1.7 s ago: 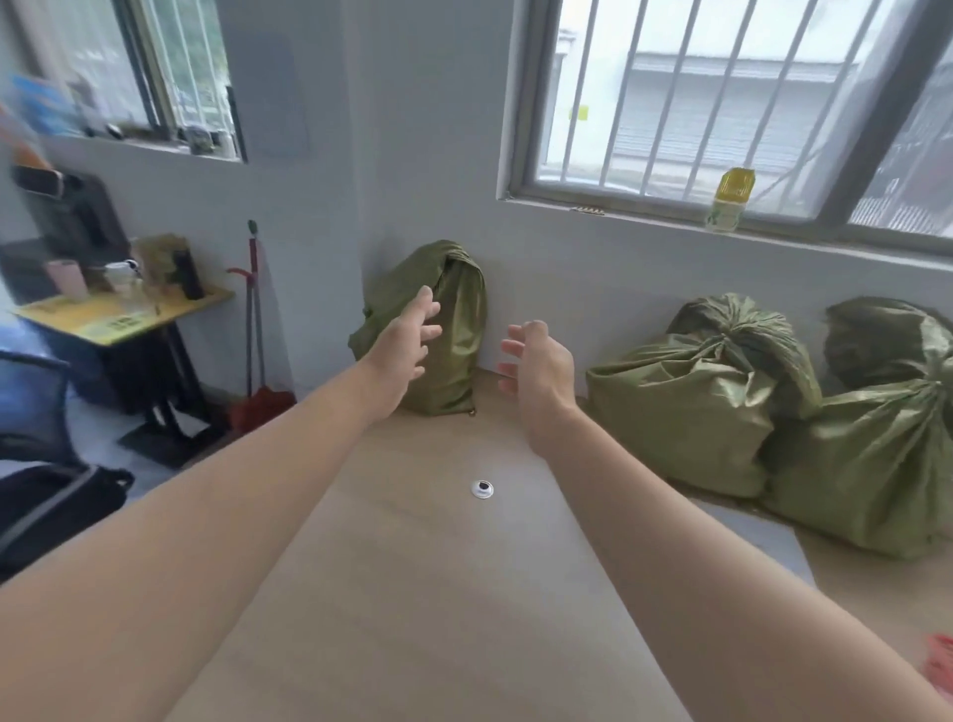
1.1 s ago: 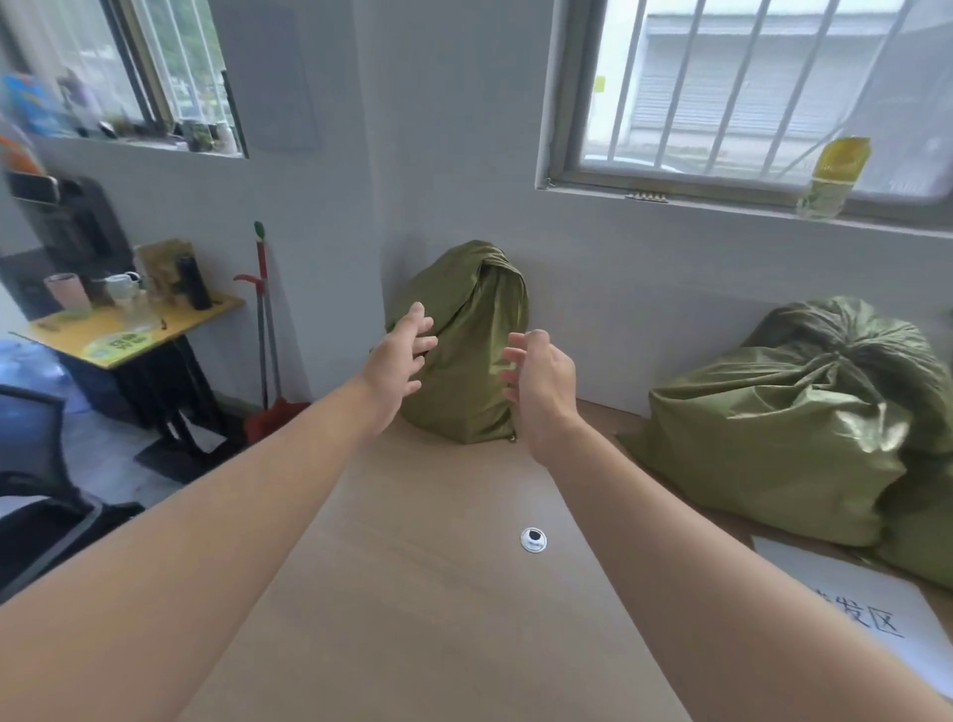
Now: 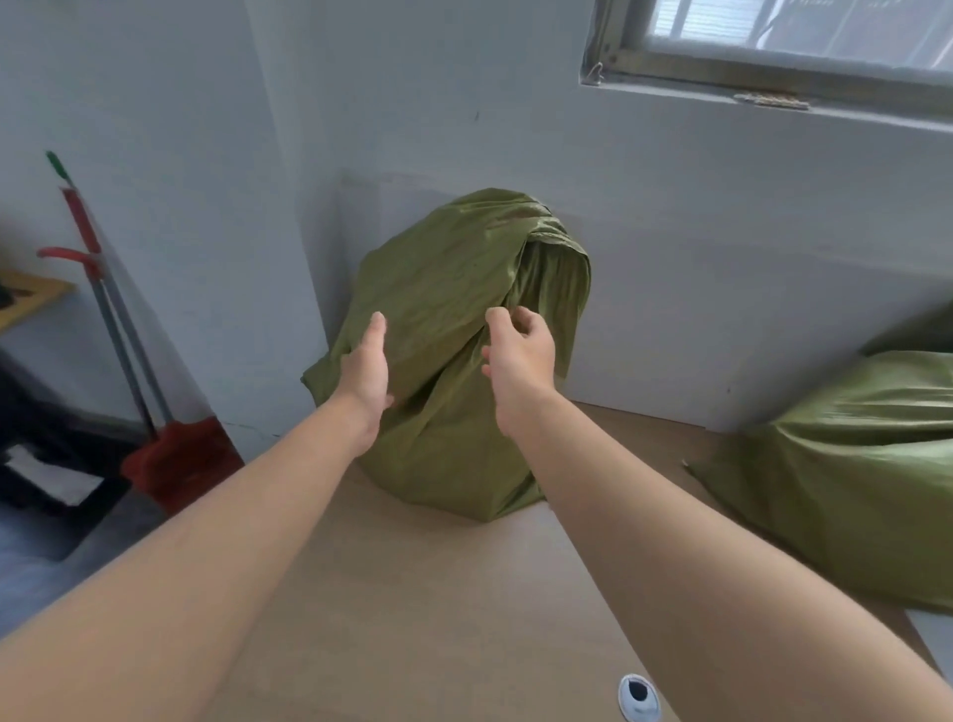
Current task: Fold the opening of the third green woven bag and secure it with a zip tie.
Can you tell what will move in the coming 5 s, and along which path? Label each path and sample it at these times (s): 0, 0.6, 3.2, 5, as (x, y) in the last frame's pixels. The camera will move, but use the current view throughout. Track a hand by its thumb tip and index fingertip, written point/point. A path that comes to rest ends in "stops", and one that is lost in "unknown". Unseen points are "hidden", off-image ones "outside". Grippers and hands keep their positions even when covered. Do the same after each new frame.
left hand: (373, 310)/(382, 324) (336, 273)/(404, 288) unknown
right hand: (492, 312)/(508, 310) (459, 262)/(458, 291) unknown

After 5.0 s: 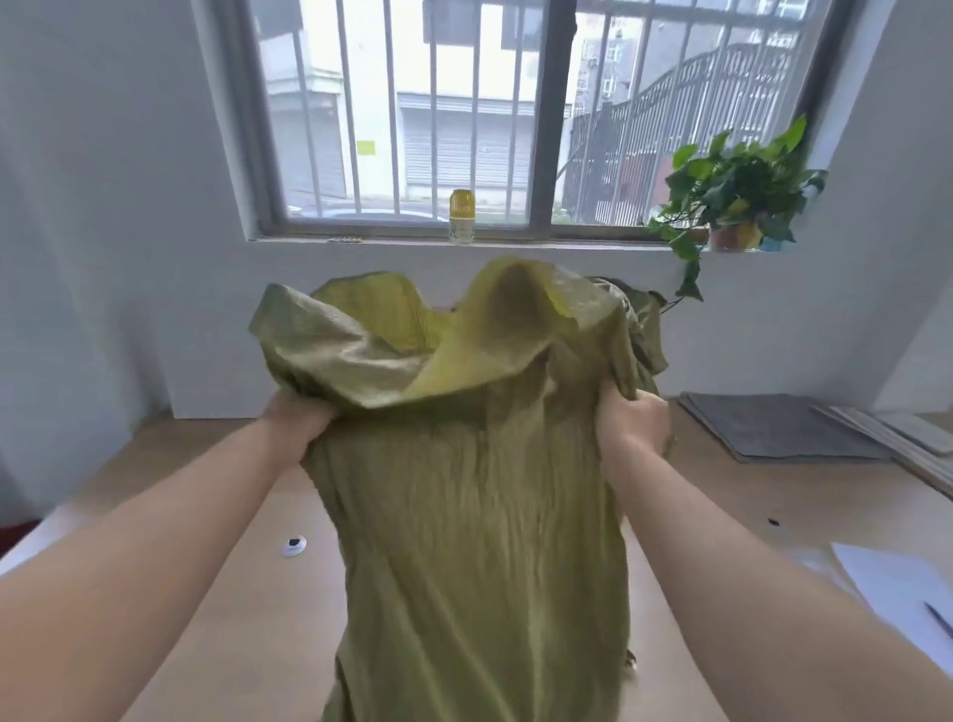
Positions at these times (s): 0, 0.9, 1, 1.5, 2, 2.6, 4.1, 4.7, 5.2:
green woven bag: (476, 506) (533, 584) (547, 592) (577, 547) (576, 565) (588, 516) (594, 572) stops
left hand: (350, 410)/(331, 400) (373, 439)/(383, 417) (393, 428)/(406, 420) (401, 457)/(419, 420) (428, 393)/(438, 390) (445, 389)/(453, 377) (503, 414)/(488, 402) (539, 459)/(537, 451) (559, 450)/(558, 436)
right hand: (602, 380)/(595, 408) (703, 404)/(696, 394) (709, 403)/(702, 397) (721, 387)/(715, 367) (695, 386)/(692, 389) (754, 378)/(733, 373) (697, 412)/(689, 398) (667, 450)/(672, 432) (667, 418)/(672, 415)

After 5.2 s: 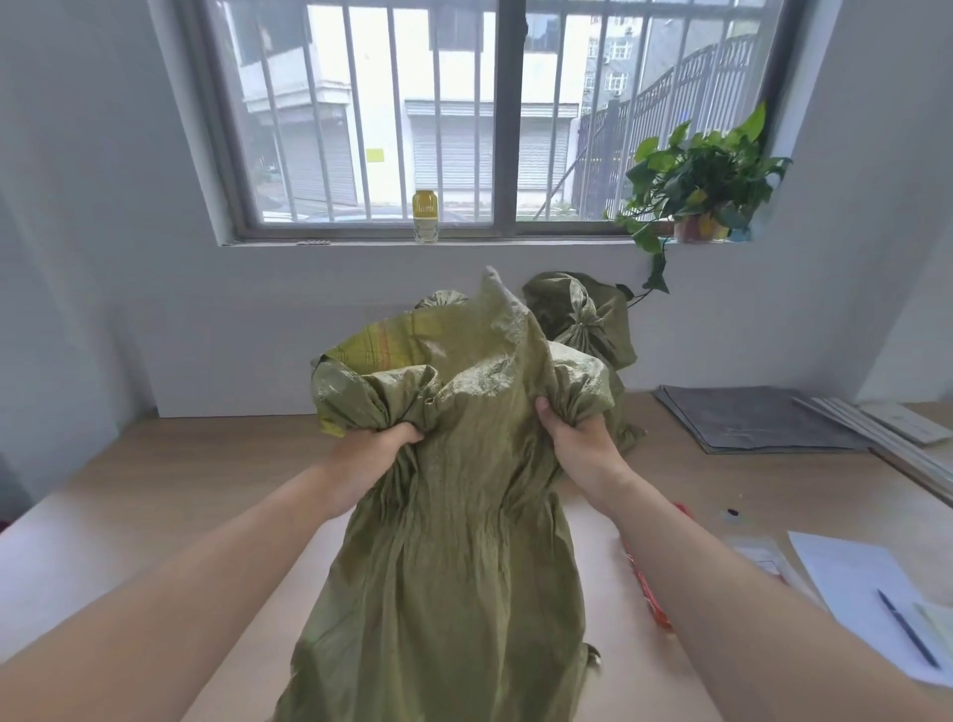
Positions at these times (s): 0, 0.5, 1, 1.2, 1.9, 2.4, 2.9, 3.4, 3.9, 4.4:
green woven bag: (454, 536) (457, 549) (458, 541) (460, 539) (460, 564) (467, 574) (460, 563) (447, 559) (463, 556) (469, 588)
left hand: (427, 425)/(434, 413) (462, 420)/(452, 415) (453, 421)/(448, 419) (452, 417)/(447, 419) (463, 413)/(458, 427) (495, 413)/(501, 414) (515, 427)/(498, 414) (472, 418)/(440, 367) (508, 475)/(506, 449) (497, 515)/(488, 521)
right hand: (535, 395)/(537, 391) (499, 440)/(508, 407) (505, 411)/(505, 394) (494, 416)/(495, 400) (479, 439)/(474, 463) (474, 443)/(462, 422) (462, 467)/(463, 474) (462, 393)/(461, 405) (445, 388)/(467, 385) (453, 411)/(439, 391)

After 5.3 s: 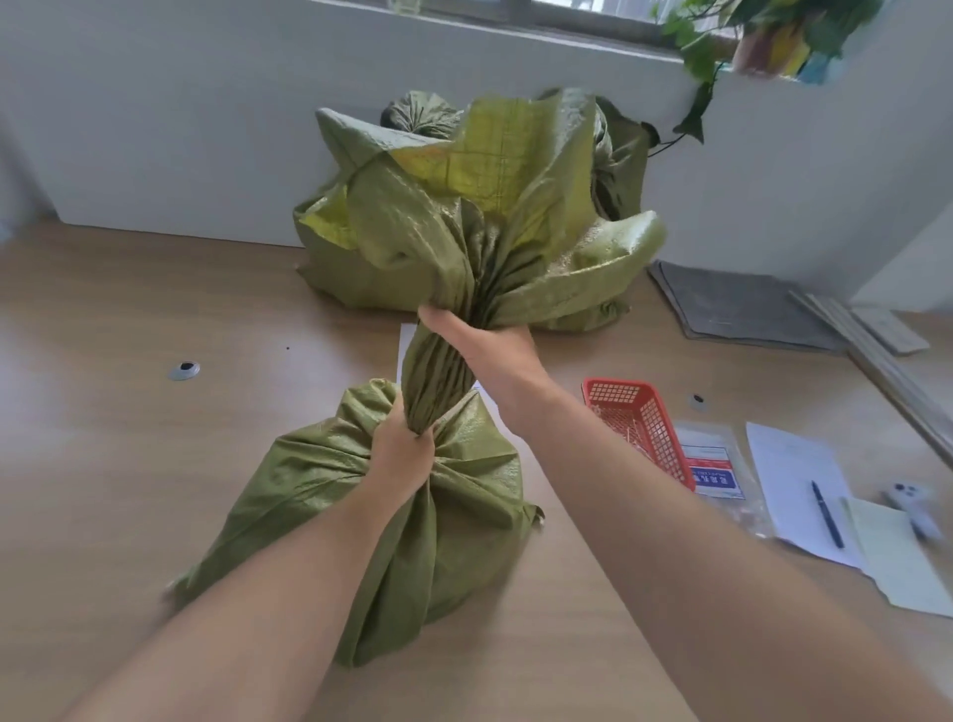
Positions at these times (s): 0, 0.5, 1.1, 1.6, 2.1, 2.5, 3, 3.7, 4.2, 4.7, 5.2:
green woven bag: (402, 514) (389, 562) (467, 613) (581, 632) (597, 631) (598, 636) (601, 625) (569, 630) (582, 593) (509, 499) (494, 464)
white zip tie: hidden hidden hidden hidden hidden hidden (728, 539) (715, 530) (666, 502) (629, 424) (529, 378)
left hand: (417, 426)/(427, 425) (444, 477)/(453, 468) (555, 535)/(543, 515) (649, 537)/(636, 542) (654, 541)/(647, 539) (643, 540)/(641, 546) (651, 539)/(650, 547) (638, 520)/(640, 526) (521, 464)/(543, 468) (486, 350)/(461, 364) (445, 327)/(483, 374)
right hand: (418, 312)/(447, 295) (515, 385)/(531, 395) (677, 536)/(662, 507) (734, 565)/(714, 548) (720, 564)/(727, 550) (726, 557)/(712, 550) (750, 566)/(734, 559) (727, 542)/(725, 548) (688, 502)/(682, 506) (650, 429)/(636, 430) (539, 390)/(526, 386)

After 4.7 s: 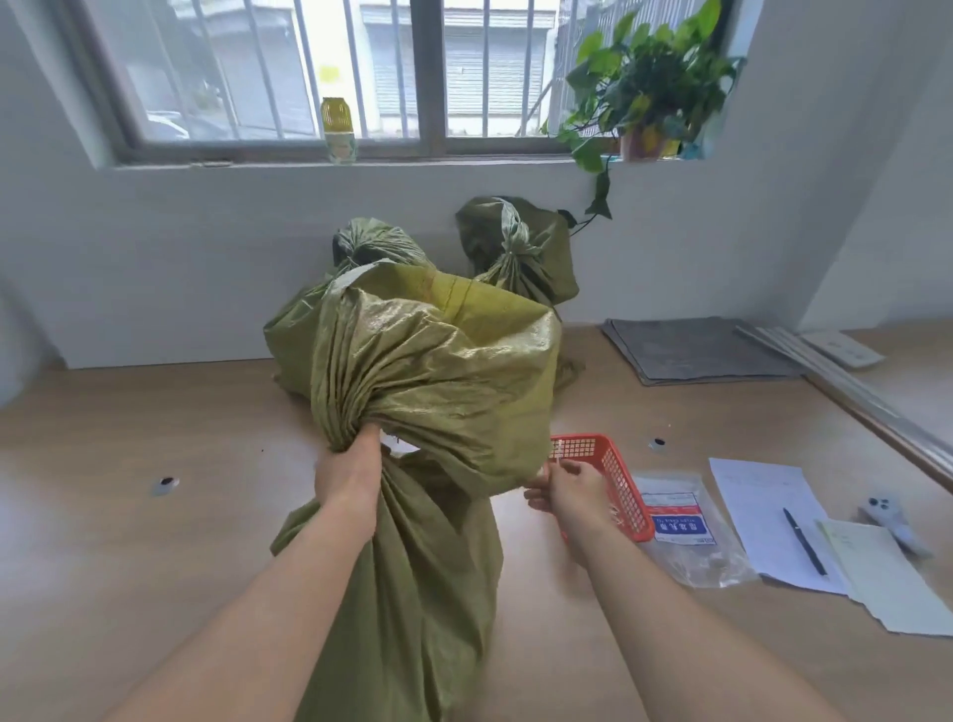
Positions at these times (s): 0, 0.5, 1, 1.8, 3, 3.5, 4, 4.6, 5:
green woven bag: (414, 551) (402, 525) (383, 514) (399, 513) (398, 522) (390, 528) (387, 528) (384, 536) (384, 536)
white zip tie: (539, 467) (444, 440) (394, 430) (401, 426) (391, 445) (378, 437) stops
left hand: (373, 418)/(366, 435) (350, 405)/(385, 440) (381, 403)/(381, 416) (393, 414)/(398, 424) (409, 416)/(427, 428) (361, 435)/(372, 424) (366, 427)/(357, 437) (378, 436)/(374, 433) (377, 441)/(374, 432)
right hand: (555, 469)/(548, 473) (454, 450)/(443, 448) (403, 438)/(398, 432) (408, 428)/(416, 439) (388, 448)/(408, 445) (387, 430)/(399, 444) (385, 431)/(400, 421) (385, 427)/(371, 415) (388, 454)/(384, 438)

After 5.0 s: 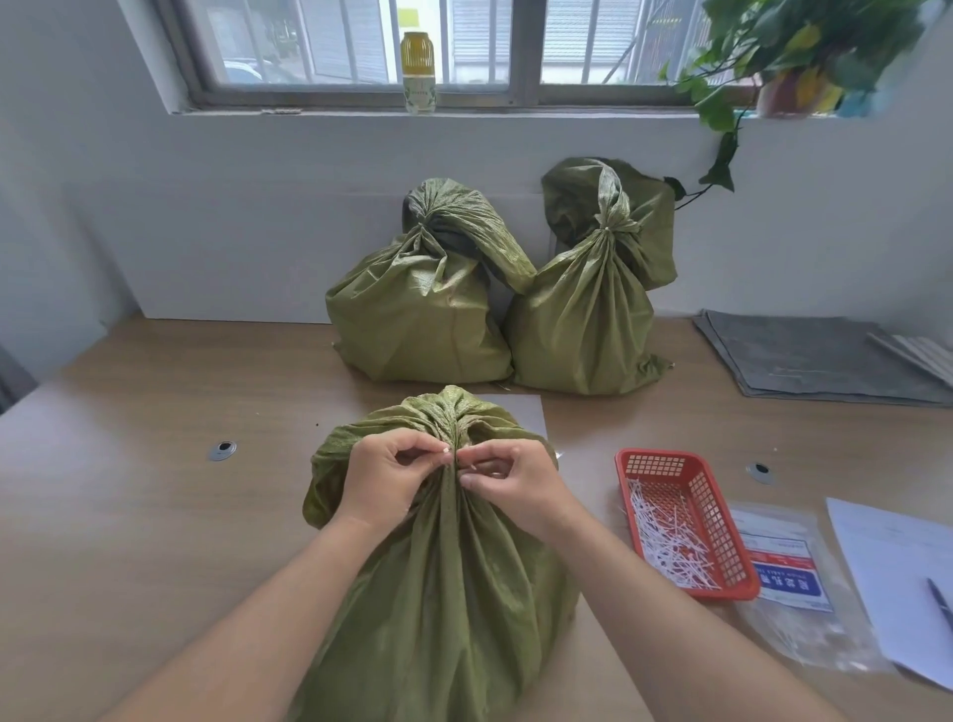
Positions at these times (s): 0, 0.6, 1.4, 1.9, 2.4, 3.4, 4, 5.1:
white zip tie: (450, 453) (456, 447) (462, 447) (468, 448) (469, 451) (463, 438) (461, 454) (439, 445)
left hand: (447, 463)/(445, 453) (447, 454)/(453, 447) (451, 453)/(459, 449) (455, 454)/(465, 449) (457, 457)/(467, 452) (441, 443)/(434, 443) (413, 459)/(407, 455) (432, 454)/(437, 453)
right hand: (459, 480)/(455, 459) (463, 459)/(466, 453) (465, 458)/(467, 454) (471, 457)/(471, 455) (474, 460)/(472, 460) (494, 445)/(496, 445) (509, 445)/(509, 456) (444, 455)/(444, 447)

